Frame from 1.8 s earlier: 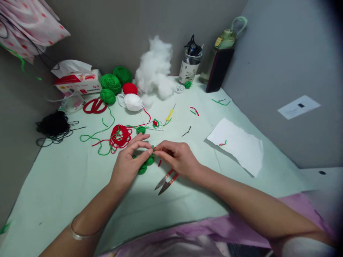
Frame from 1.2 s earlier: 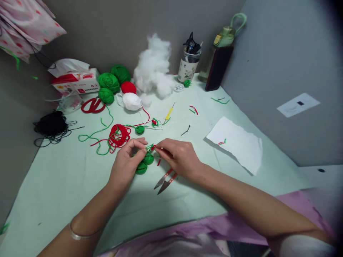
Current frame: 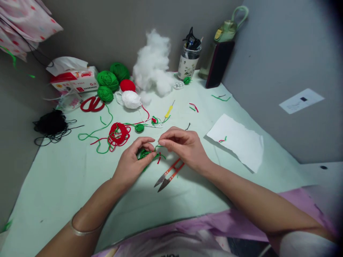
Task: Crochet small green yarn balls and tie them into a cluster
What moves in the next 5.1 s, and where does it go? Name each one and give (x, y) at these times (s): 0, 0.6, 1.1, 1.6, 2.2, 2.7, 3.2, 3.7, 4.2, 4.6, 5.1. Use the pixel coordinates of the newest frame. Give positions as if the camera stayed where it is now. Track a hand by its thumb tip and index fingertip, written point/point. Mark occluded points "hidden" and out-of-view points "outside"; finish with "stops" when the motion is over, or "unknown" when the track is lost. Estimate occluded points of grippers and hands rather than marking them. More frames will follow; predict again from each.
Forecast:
green crocheted ball cluster: (144, 155) (144, 155) (144, 161) (149, 153) (152, 147) (158, 144) (151, 147) (150, 148) (149, 149) (149, 151) (150, 153)
small red and green crocheted piece: (158, 153) (163, 148) (161, 152) hidden hidden hidden hidden hidden hidden (169, 146) (161, 151)
metal yarn needle: hidden (167, 130) (158, 133) hidden hidden hidden hidden hidden (163, 137) (167, 130) (158, 142)
left hand: (156, 152)/(154, 142) (143, 141)/(142, 135) (146, 160)/(149, 153) (149, 145)/(147, 138) (148, 142)/(148, 139) (157, 149)/(154, 143) (150, 142)/(154, 149) (149, 142)/(153, 152) (149, 143)/(154, 149) (151, 144)/(155, 151) (153, 146)/(157, 154)
right hand: (159, 142)/(161, 145) (163, 132)/(167, 139) (158, 139)/(161, 140) (158, 143)/(157, 139) (158, 144)/(156, 135) (158, 146)/(156, 134) (162, 143)/(158, 132) (162, 144)/(157, 133) (160, 146)/(157, 134) (164, 134)/(168, 140) (160, 142)/(160, 143)

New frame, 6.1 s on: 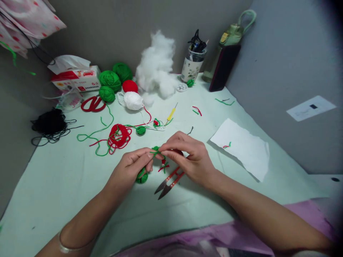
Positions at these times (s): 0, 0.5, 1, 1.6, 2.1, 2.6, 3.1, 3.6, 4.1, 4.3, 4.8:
green crocheted ball cluster: (150, 160) (153, 160) (153, 159) (153, 162) (153, 162) (152, 164) (149, 164) (154, 174) (153, 172) (154, 174) (154, 177)
small red and green crocheted piece: (163, 161) hidden hidden hidden hidden hidden hidden (159, 177) hidden hidden hidden
metal yarn needle: (157, 151) (159, 156) (159, 153) (161, 151) (162, 152) (160, 154) (161, 152) (162, 159) (162, 165) (159, 160) (160, 158)
left hand: (154, 151)/(156, 164) (157, 157)/(159, 163) (156, 157)/(158, 160) (154, 155)/(159, 162) (155, 155)/(158, 162) (157, 156)/(159, 164) (155, 154)/(154, 162) (160, 163)/(153, 173) (159, 158)/(157, 164) (159, 161)/(157, 166) (162, 163)/(156, 167)
right hand: (163, 151)/(158, 153) (166, 155)/(160, 157) (165, 154)/(160, 155) (164, 150)/(161, 152) (165, 150)/(162, 153) (164, 152)/(160, 156) (164, 151)/(161, 158) (161, 152)/(155, 148) (159, 157)/(153, 155) (159, 157)/(152, 156) (164, 150)/(167, 150)

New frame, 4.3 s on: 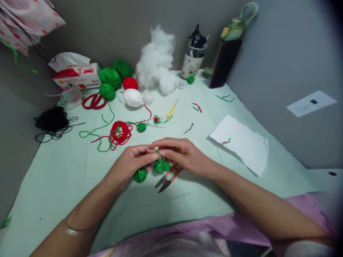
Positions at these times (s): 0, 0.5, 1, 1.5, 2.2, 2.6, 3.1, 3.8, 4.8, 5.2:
green crocheted ball cluster: (154, 168) (154, 171) (158, 171) (159, 167) (158, 167) (158, 171) (158, 165) (169, 162) (160, 166) (162, 167)
small red and green crocheted piece: hidden hidden hidden (157, 162) (155, 163) (156, 166) (157, 157) (158, 154) stops
metal yarn needle: (159, 154) (160, 152) (162, 150) (163, 148) (163, 151) hidden hidden hidden hidden hidden
left hand: (159, 155)/(157, 161) (162, 158)/(156, 162) (162, 159)/(159, 158) (158, 151)/(158, 153) (159, 150)/(158, 154) (162, 155)/(158, 158) (155, 150)/(154, 148) (160, 153)/(162, 154) (159, 151)/(157, 157) (161, 153)/(157, 158)
right hand: (159, 152)/(152, 151) (164, 144)/(167, 145) (168, 138)/(168, 138) (169, 138)/(168, 134) (167, 144)/(165, 140) (169, 152)/(160, 150) (167, 146)/(162, 138) (167, 145)/(161, 137) (161, 154)/(159, 158) (165, 150)/(161, 155)

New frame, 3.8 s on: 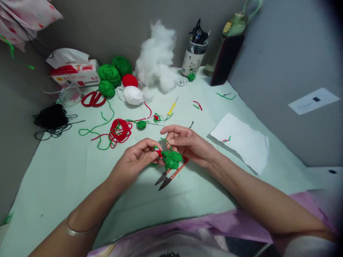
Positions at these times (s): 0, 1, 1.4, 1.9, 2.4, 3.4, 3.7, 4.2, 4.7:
green crocheted ball cluster: (169, 160) (160, 164) (162, 165) (162, 168) (163, 166) (160, 159) (158, 155) (160, 158) (158, 160)
small red and green crocheted piece: (158, 152) (156, 152) (157, 152) (158, 155) (159, 153) (157, 147) (151, 143) stops
metal yarn needle: hidden hidden hidden hidden (167, 126) (175, 123) (174, 125) (171, 127) (161, 143)
left hand: (160, 151)/(162, 152) (160, 149)/(158, 155) (161, 151)/(158, 155) (162, 152)/(156, 156) (162, 152)/(160, 153) (159, 147)/(158, 148) (153, 142)/(153, 143) (156, 144)/(155, 145) (154, 143)/(151, 145)
right hand: (167, 143)/(162, 134) (162, 152)/(160, 156) (165, 148)/(161, 153) (161, 150)/(160, 152) (167, 138)/(168, 139) (172, 132)/(173, 136) (163, 146)/(164, 147) (168, 134)/(171, 136) (163, 153)/(163, 153)

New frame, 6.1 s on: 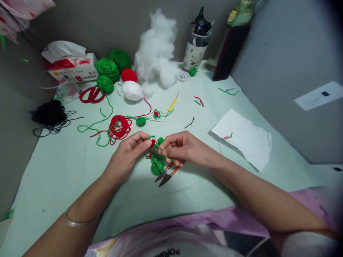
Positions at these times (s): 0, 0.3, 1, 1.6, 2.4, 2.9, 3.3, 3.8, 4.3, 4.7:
green crocheted ball cluster: (157, 156) (157, 157) (157, 159) (159, 164) (152, 163) (157, 168) (155, 167) (155, 167) (154, 166) (152, 164)
small red and green crocheted piece: (153, 142) (155, 146) (158, 146) (163, 151) (159, 146) (161, 153) (160, 151) (160, 151) (159, 150) (155, 147)
metal yarn needle: (160, 148) (161, 148) hidden hidden hidden hidden (167, 126) (166, 127) (165, 123) (165, 135)
left hand: (154, 141)/(153, 143) (157, 143)/(156, 145) (159, 147)/(157, 145) (164, 148)/(163, 155) (160, 145)/(159, 151) (167, 150)/(163, 156) (165, 149)/(163, 149) (165, 151)/(162, 152) (164, 150)/(162, 150) (159, 146)/(158, 145)
right hand: (161, 155)/(160, 155) (162, 153)/(162, 155) (159, 149)/(154, 137) (159, 141)/(164, 145) (159, 138)/(161, 140) (164, 130)/(166, 134) (165, 130)/(167, 134) (167, 131)/(169, 133) (167, 129)/(169, 133) (176, 130)/(171, 133)

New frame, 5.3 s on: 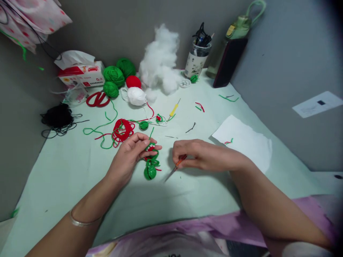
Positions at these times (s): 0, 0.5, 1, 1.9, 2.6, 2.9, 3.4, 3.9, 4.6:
green crocheted ball cluster: (151, 163) (152, 165) (154, 167) (151, 165) (154, 162) (155, 160) (155, 155) (145, 155) (156, 161)
small red and green crocheted piece: (151, 148) (154, 155) (156, 159) (146, 152) (150, 153) hidden hidden hidden hidden
orange thread snips: (176, 166) (168, 147) (170, 152) (176, 166) stops
left hand: (152, 140)/(148, 143) (155, 143)/(151, 148) (159, 147)/(155, 150) (147, 139)/(146, 142) (140, 134)/(138, 140) (154, 147)/(154, 137) (149, 142)/(151, 136) (143, 138)/(143, 133) (157, 151)/(157, 138)
right hand: (178, 167)/(177, 170) (172, 149)/(167, 153) (168, 155)/(168, 162) (169, 159)/(162, 149) (162, 159)/(162, 148) (163, 147)/(163, 143) (159, 153)/(163, 147) (173, 134)/(169, 134) (177, 134)/(175, 134)

